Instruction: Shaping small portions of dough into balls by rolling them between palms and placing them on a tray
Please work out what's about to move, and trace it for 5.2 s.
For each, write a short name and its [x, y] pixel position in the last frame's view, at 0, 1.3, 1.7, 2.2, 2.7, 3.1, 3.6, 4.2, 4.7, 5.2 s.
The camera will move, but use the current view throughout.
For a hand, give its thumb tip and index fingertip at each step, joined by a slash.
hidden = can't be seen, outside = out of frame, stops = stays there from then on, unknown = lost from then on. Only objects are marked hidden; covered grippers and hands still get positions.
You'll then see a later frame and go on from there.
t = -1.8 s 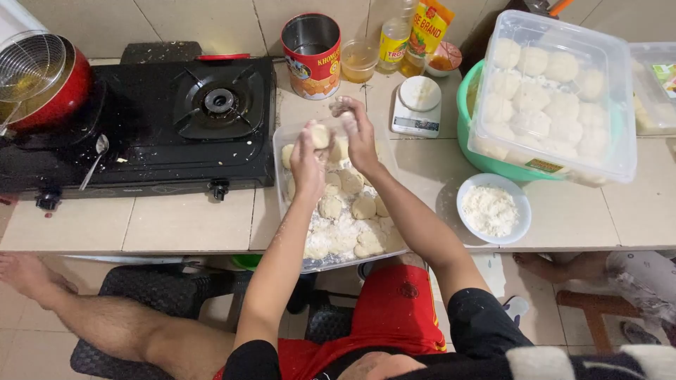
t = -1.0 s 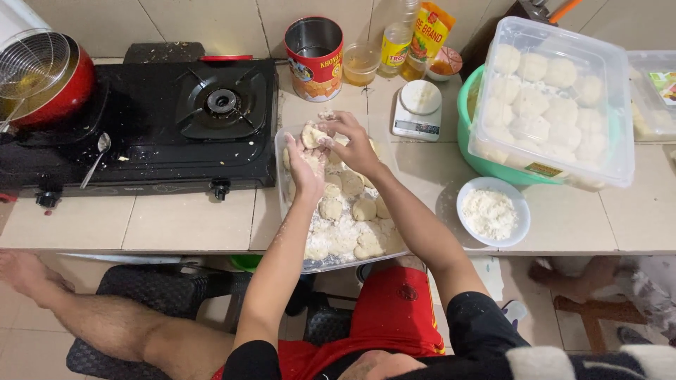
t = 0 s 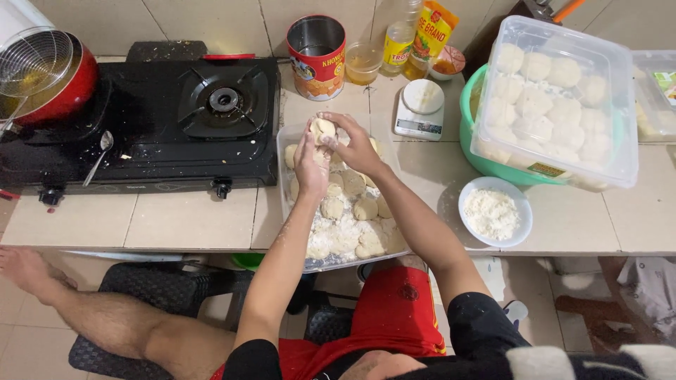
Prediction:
smooth dough ball: [322, 130] [321, 136] [319, 143] [325, 148] hidden hidden hidden hidden [332, 152] [335, 154]
left hand: [307, 135]/[310, 120] [312, 131]/[312, 124] [327, 134]/[322, 126] [307, 133]/[321, 128] [315, 137]/[323, 124] [270, 140]/[296, 117] [272, 144]/[296, 114] stops
right hand: [323, 139]/[322, 117] [341, 128]/[320, 112] [347, 123]/[335, 104] [351, 123]/[340, 103] [327, 145]/[323, 119] [308, 163]/[296, 139] [318, 154]/[309, 119] [325, 147]/[319, 113] [342, 140]/[330, 107] [348, 135]/[332, 104]

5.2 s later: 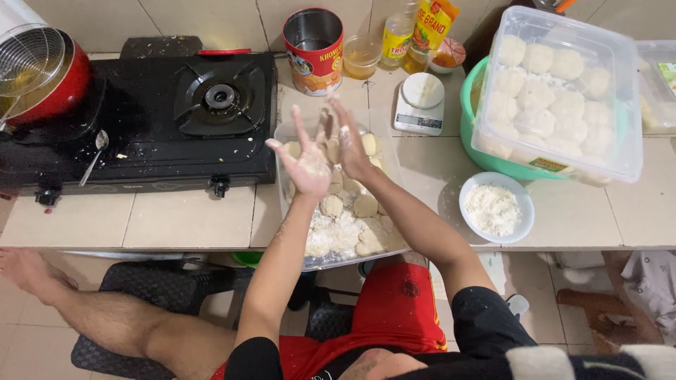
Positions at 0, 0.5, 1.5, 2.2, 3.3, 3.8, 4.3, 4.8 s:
smooth dough ball: [333, 151] [346, 154] [346, 141] [321, 154] [327, 160] [340, 155] [340, 147] [346, 142]
left hand: [264, 145]/[292, 108] [307, 135]/[343, 113] [303, 134]/[338, 116] [274, 143]/[293, 113] [273, 141]/[288, 112] [290, 139]/[329, 110] [292, 135]/[336, 117] [325, 133]/[334, 112]
right hand: [345, 132]/[329, 100] [378, 132]/[368, 86] [369, 108]/[363, 83] [355, 158]/[333, 115] [345, 151]/[321, 112] [369, 118]/[362, 87] [380, 105]/[377, 85] [374, 100]/[375, 85]

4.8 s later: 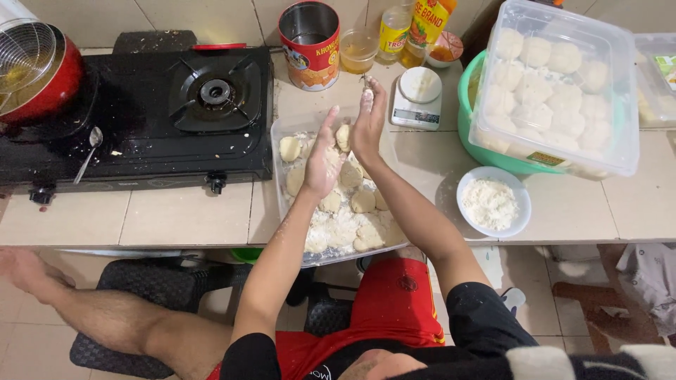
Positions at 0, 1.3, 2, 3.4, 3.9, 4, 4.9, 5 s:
smooth dough ball: [343, 137] [327, 138] hidden [347, 148] [328, 153] [330, 151] [347, 134] [350, 133]
left hand: [322, 128]/[331, 107] [320, 127]/[324, 121] [337, 150]/[340, 108] [305, 145]/[325, 107] [289, 134]/[301, 114] [292, 135]/[315, 120] [294, 145]/[321, 104] [301, 149]/[320, 106]
right hand: [371, 95]/[372, 79] [361, 93]/[355, 84] [351, 99]/[329, 101] [375, 98]/[352, 88] [360, 145]/[336, 106] [359, 143]/[336, 104] [382, 98]/[361, 89] [387, 98]/[360, 92]

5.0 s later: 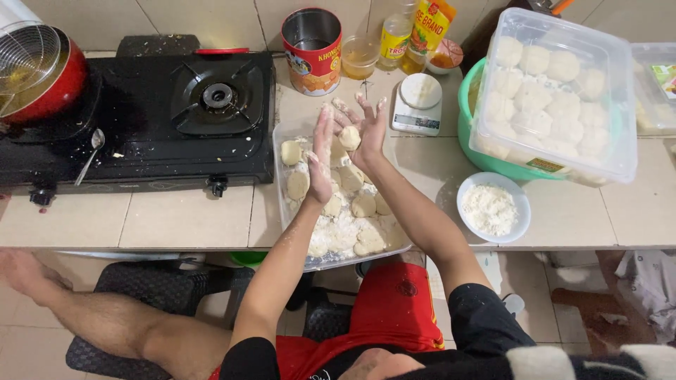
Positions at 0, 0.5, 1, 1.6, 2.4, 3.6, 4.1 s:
smooth dough ball: [350, 137] [325, 163] [341, 152] [345, 146] [335, 139] [330, 134] [351, 126]
left hand: [302, 153]/[321, 111] [279, 143]/[321, 127] [314, 131]/[340, 121] [319, 135]/[336, 113] [324, 132]/[315, 108] [331, 132]/[323, 118] [310, 132]/[311, 112]
right hand: [386, 103]/[360, 97] [366, 134]/[344, 99] [375, 113]/[369, 84] [379, 101]/[368, 82] [365, 103]/[346, 103] [366, 97]/[347, 95] [368, 97]/[347, 109]

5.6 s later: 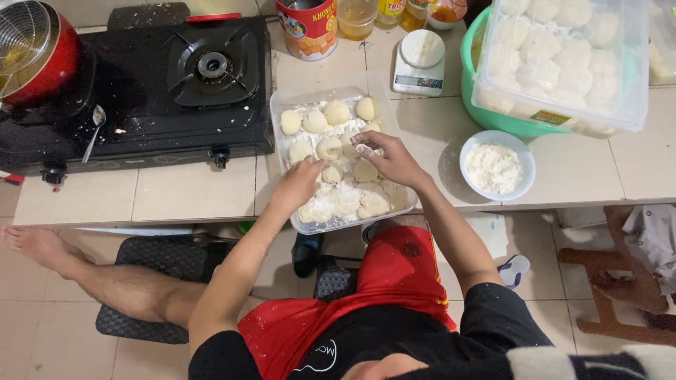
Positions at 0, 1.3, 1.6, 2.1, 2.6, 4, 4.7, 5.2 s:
rough lump of dough: [315, 210] [313, 207] [311, 209] [310, 210] [314, 205] [323, 166] [322, 161] [298, 148]
left hand: [318, 189]/[326, 171] [315, 158]/[319, 150] [315, 159]/[318, 152] [314, 157]/[317, 152] [316, 158]/[318, 152] [285, 139]/[319, 135] [319, 141]/[323, 140] [260, 124]/[300, 128]
right hand: [358, 148]/[353, 140] [316, 216]/[309, 216] [318, 219]/[312, 216] [318, 220]/[312, 217] [335, 217]/[310, 216] [329, 172]/[313, 159] [335, 168]/[326, 123] [337, 197]/[331, 189]

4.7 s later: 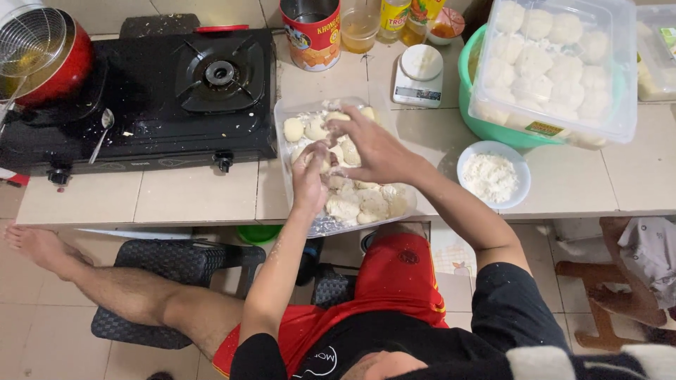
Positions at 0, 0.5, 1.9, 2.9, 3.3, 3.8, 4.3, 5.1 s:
rough lump of dough: [322, 163] [298, 150] [308, 149] [318, 129] [303, 113] [331, 119] [333, 117] [324, 121]
left hand: [320, 145]/[323, 144] [263, 127]/[301, 132] [287, 129]/[310, 129] [295, 110]/[316, 110] [287, 93]/[302, 94] [281, 100]/[321, 67] [282, 106]/[312, 74] [269, 111]/[313, 76]
right hand: [334, 170]/[326, 126] [335, 201]/[330, 192] [334, 178]/[326, 167] [326, 135]/[325, 77] [324, 99]/[327, 52] [349, 106]/[338, 69] [358, 90]/[340, 58] [364, 96]/[351, 72]

